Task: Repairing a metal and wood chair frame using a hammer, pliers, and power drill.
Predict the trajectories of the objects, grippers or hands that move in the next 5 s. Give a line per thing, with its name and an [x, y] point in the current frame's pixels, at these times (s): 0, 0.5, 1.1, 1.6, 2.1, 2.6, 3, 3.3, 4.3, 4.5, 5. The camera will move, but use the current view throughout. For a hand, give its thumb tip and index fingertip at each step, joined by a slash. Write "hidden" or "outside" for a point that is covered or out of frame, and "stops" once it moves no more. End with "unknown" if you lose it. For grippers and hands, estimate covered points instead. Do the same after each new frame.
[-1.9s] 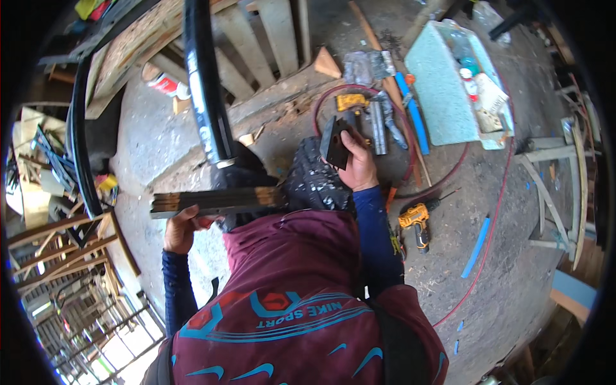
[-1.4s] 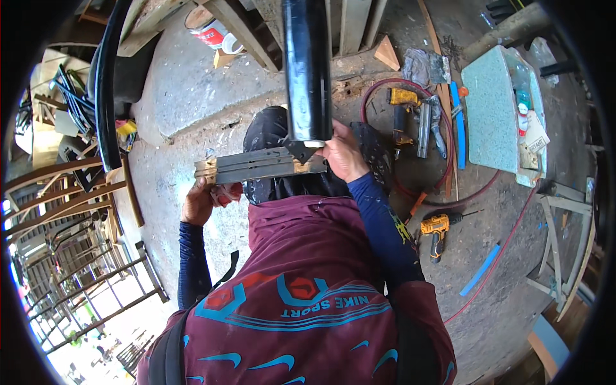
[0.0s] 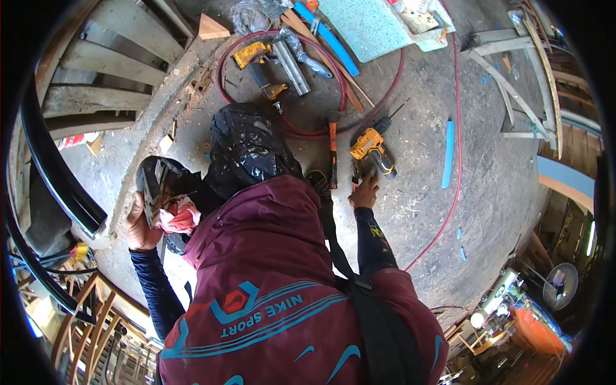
black grooved wooden rail: [154, 193] [132, 257] stops
dark corner block with holes: hidden [172, 202] [174, 202] [174, 185] [175, 184] [175, 186] [174, 184] [173, 184] [174, 229] [165, 213] [171, 198]
orange-handled pliers: [355, 178] [328, 139] [172, 194] [179, 187] [185, 182] [180, 183] [186, 182] [190, 182] [177, 233] [154, 227] [177, 214]
left hand: [137, 193]/[154, 177] [158, 202]/[172, 183] [161, 200]/[172, 181] [160, 183]/[172, 175] [160, 181]/[172, 172] [159, 181]/[171, 172] [159, 181]/[170, 173] [157, 182]/[169, 175] [157, 224]/[180, 210] [143, 198]/[168, 178] [190, 212]/[181, 172]
right hand: [356, 190]/[369, 179] [319, 137]/[315, 137] [198, 188]/[187, 166] [205, 175]/[193, 151] [208, 176]/[196, 151] [203, 175]/[202, 163] [206, 176]/[208, 168] [207, 176]/[210, 164] [192, 227]/[206, 235] [177, 224]/[191, 233] [190, 217]/[198, 203]

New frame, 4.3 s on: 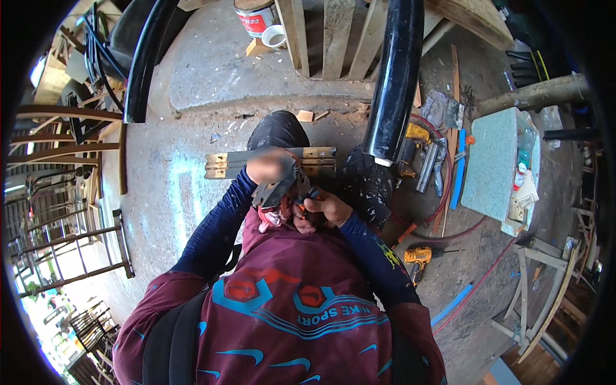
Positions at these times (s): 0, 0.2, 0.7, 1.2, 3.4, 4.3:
dark corner block with holes: [276, 183] [283, 165] [304, 163] [307, 153] [261, 206] hidden
orange-handled pliers: [306, 195] [308, 176] [327, 186] [290, 203] hidden hidden
left hand: [276, 166]/[290, 175] [288, 139]/[306, 145] [313, 188]/[327, 156] [305, 178]/[318, 164] [258, 231]/[285, 229] unknown
right hand: [307, 200]/[301, 214] [308, 188]/[301, 204] [313, 193]/[321, 189] [284, 234]/[281, 232] [553, 97]/[533, 59] unknown

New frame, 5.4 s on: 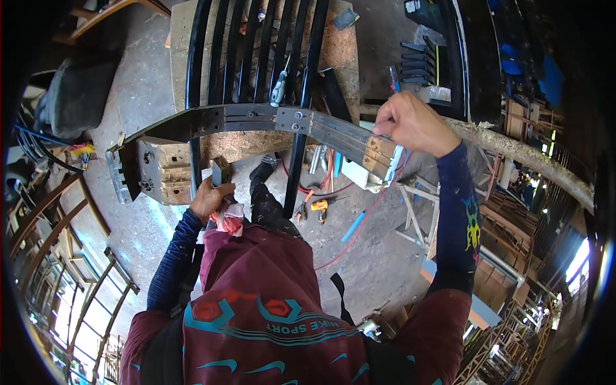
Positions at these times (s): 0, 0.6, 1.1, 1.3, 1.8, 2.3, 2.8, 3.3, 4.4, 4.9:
dark corner block with holes: [220, 171] [169, 186] [177, 183] [154, 186] [109, 204] hidden hidden hidden [195, 209] [211, 214]
yellow cordless drill with drill bit: [320, 206] [320, 206] [320, 206] [320, 206] [320, 206] [320, 206] [320, 206] [301, 204] [376, 194] [361, 165]
black slatted chair frame: [252, 116] [252, 116] [252, 116] [244, 111] [220, 60] [198, 60] [215, 23] [171, 45] [274, 132] [276, 136]
left hand: [232, 187]/[230, 187] [178, 196]/[178, 188] [181, 201]/[190, 190] [157, 209]/[164, 195] [128, 236]/[122, 212] [138, 239]/[124, 222] [117, 231]/[104, 199] [233, 263]/[209, 245] [203, 228]/[202, 212] [232, 241]/[227, 217]
right hand: [378, 131]/[385, 127] [317, 184]/[320, 178] [273, 187]/[286, 184] [250, 192]/[264, 188] [193, 185]/[201, 180] [170, 186]/[175, 191] [309, 232]/[311, 232] [299, 205]/[304, 205] [372, 207]/[370, 196] [359, 186]/[358, 182]

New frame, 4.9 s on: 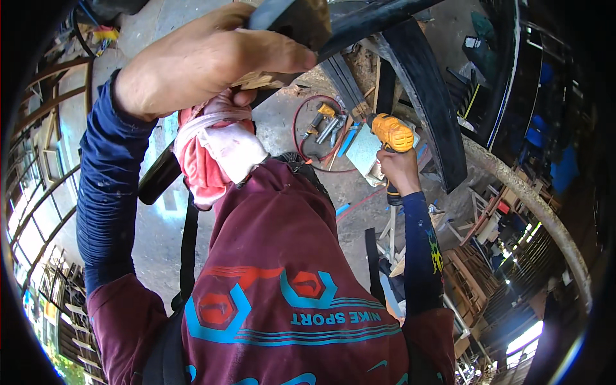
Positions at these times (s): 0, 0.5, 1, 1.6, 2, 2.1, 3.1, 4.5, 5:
dark corner block with holes: [289, 34] [289, 31] [294, 25] [302, 26] [306, 18] [303, 15] [306, 18] [305, 13] [309, 8]
yellow cordless drill with drill bit: [393, 135] [394, 130] [396, 132] [399, 113] [393, 117] [392, 119] [396, 128] [391, 106] [398, 113]
black slatted chair frame: [380, 24] [386, 25] [391, 26] [405, 28] [408, 31] [411, 31] [407, 31] [410, 28] [416, 26]
left hand: [302, 67]/[289, 61] [311, 57]/[289, 60] [315, 49]/[293, 53] [281, 84]/[292, 59] [307, 63]/[299, 62] [307, 51]/[295, 58] [307, 57]/[307, 56] [307, 50]/[305, 54] [289, 60]/[310, 55]
right hand: [384, 152]/[383, 150] [385, 150]/[383, 147] [387, 152]/[386, 148] [379, 133]/[382, 135] [380, 141]/[383, 140] [380, 142]/[384, 140] [384, 149]/[389, 145] [380, 128]/[384, 130] [391, 137]/[394, 128]

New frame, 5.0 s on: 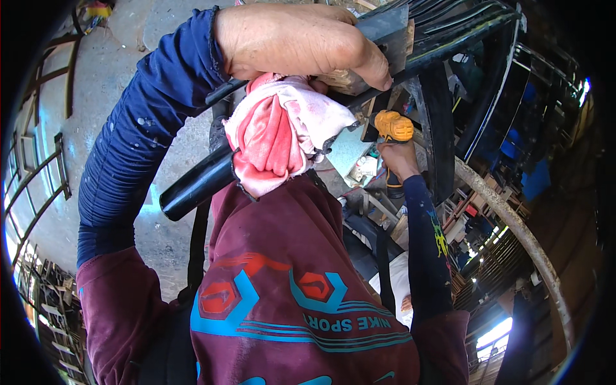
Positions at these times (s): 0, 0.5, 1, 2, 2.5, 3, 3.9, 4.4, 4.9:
dark corner block with holes: [381, 44] [380, 43] [375, 38] [169, 156] [283, 109] [278, 100] [282, 83] [274, 80] [266, 85]
yellow cordless drill with drill bit: [394, 127] [393, 129] [393, 133] [302, 180] [294, 152] stops
black slatted chair frame: [428, 53] [431, 51] [428, 49] [333, 31] stops
left hand: [356, 91]/[365, 85] [391, 71]/[342, 92] [360, 94]/[371, 93] [173, 161]/[180, 165] [282, 119]/[277, 120] [281, 107]/[280, 105] [284, 92]/[282, 89] [273, 90]/[276, 84] [268, 89]/[267, 90]
right hand: [383, 147]/[386, 138] [380, 147]/[388, 139] [384, 147]/[389, 141] [302, 194]/[306, 190] [289, 160]/[301, 159] [326, 140]/[330, 137] [333, 124]/[331, 121] [365, 109]/[369, 108] unknown

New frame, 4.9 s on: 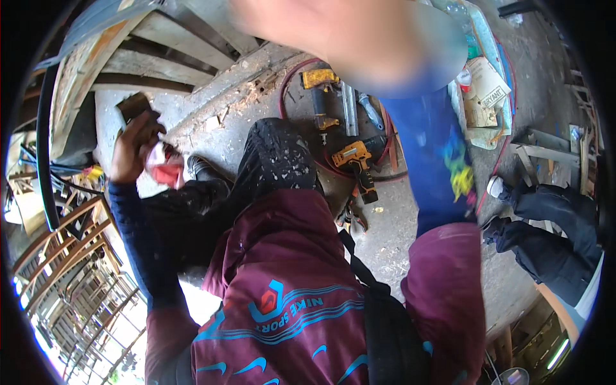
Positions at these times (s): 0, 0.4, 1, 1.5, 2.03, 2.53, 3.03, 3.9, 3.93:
dark corner block with holes: [136, 110] [162, 100] hidden hidden hidden hidden hidden hidden hidden
orange-handled hammer: hidden hidden hidden [391, 192] outside hidden outside outside outside
left hand: [146, 110]/[159, 110] [160, 109]/[174, 114] [245, 136]/[240, 124] outside [126, 12]/outside [131, 6]/[158, 5] [130, 5]/[158, 4] [129, 9]/[156, 2] [129, 10]/[156, 3]

